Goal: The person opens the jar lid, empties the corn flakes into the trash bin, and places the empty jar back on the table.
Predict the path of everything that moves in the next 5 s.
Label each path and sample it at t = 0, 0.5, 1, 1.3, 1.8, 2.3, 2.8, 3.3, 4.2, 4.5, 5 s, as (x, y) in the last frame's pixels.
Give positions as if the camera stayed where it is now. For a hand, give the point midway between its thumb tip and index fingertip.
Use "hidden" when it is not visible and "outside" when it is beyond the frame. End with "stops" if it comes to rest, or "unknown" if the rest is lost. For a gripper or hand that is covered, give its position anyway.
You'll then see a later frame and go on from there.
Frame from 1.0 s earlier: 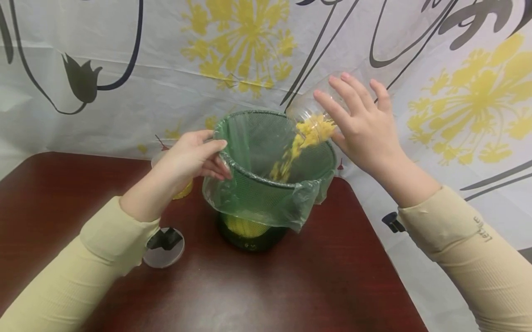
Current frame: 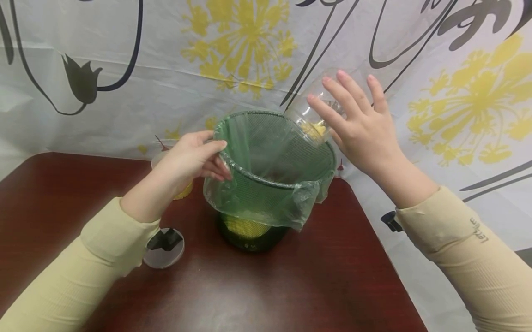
clear plastic jar: (318, 110) (316, 110) (314, 112) (314, 113) (314, 114) (314, 115) (315, 118) (320, 126) (314, 123) (318, 124) (322, 124)
right hand: (328, 108) (327, 106) (325, 108) (323, 110) (323, 111) (323, 111) (326, 114) (329, 122) (324, 118) (327, 120) (330, 122)

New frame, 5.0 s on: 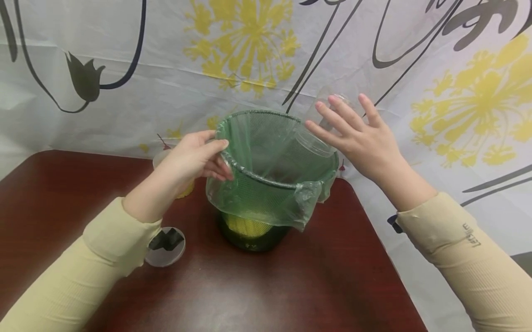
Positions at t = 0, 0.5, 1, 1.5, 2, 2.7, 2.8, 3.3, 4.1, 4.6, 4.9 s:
clear plastic jar: (324, 124) (317, 125) (322, 126) (314, 125) (320, 127) (321, 129) (323, 128) (324, 125) (328, 124) (335, 123) (342, 122)
right hand: (332, 122) (327, 122) (330, 124) (325, 121) (330, 125) (331, 128) (332, 128) (334, 122) (337, 124) (347, 120) (353, 119)

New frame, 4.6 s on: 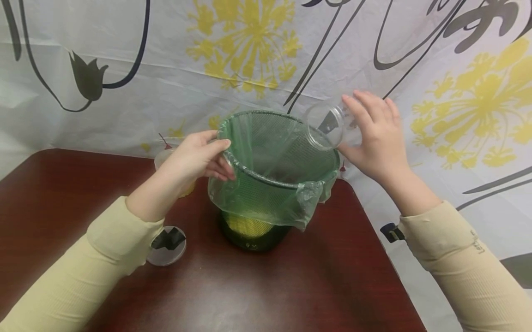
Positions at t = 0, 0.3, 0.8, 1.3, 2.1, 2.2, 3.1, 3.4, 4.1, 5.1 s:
clear plastic jar: (335, 125) (342, 123) (351, 124) (359, 126) (361, 143) (360, 149) (352, 170) (348, 180) (341, 193) (335, 202)
right hand: (347, 121) (353, 120) (361, 123) (368, 126) (366, 144) (365, 148) (357, 171) (354, 179) (348, 193) (341, 205)

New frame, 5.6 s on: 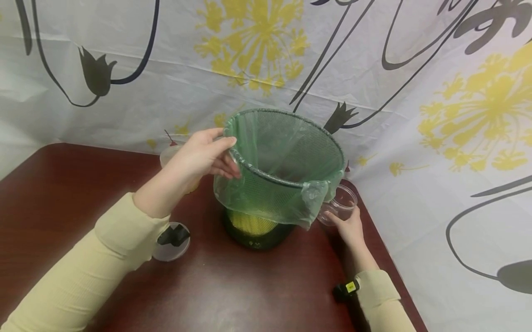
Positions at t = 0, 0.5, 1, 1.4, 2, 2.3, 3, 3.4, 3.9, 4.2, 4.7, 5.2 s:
left hand: (234, 133) (234, 134) (235, 133) (235, 134) (235, 134) (233, 134) (210, 142) (198, 151) (190, 155) (187, 156) (181, 157) (182, 158)
right hand: (345, 207) (344, 208) (346, 210) (346, 212) (362, 203) (361, 201) (357, 202) (337, 218) (312, 240) (296, 247) (273, 252) (253, 252)

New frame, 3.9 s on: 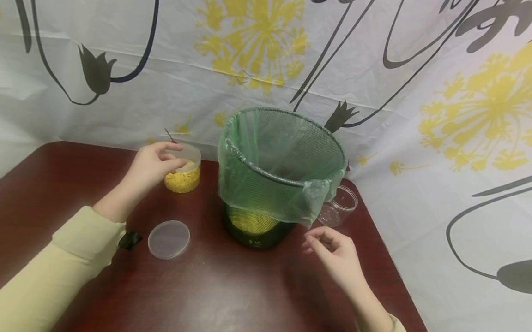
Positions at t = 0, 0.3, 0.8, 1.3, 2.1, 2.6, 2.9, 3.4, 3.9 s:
left hand: (190, 154) (187, 155) (181, 156) (182, 157) (182, 155) (181, 153) (180, 153) (177, 153) (174, 157)
right hand: (312, 239) (296, 247) (273, 251) (252, 251) (235, 238) (229, 236) (224, 238) (216, 233) (210, 219)

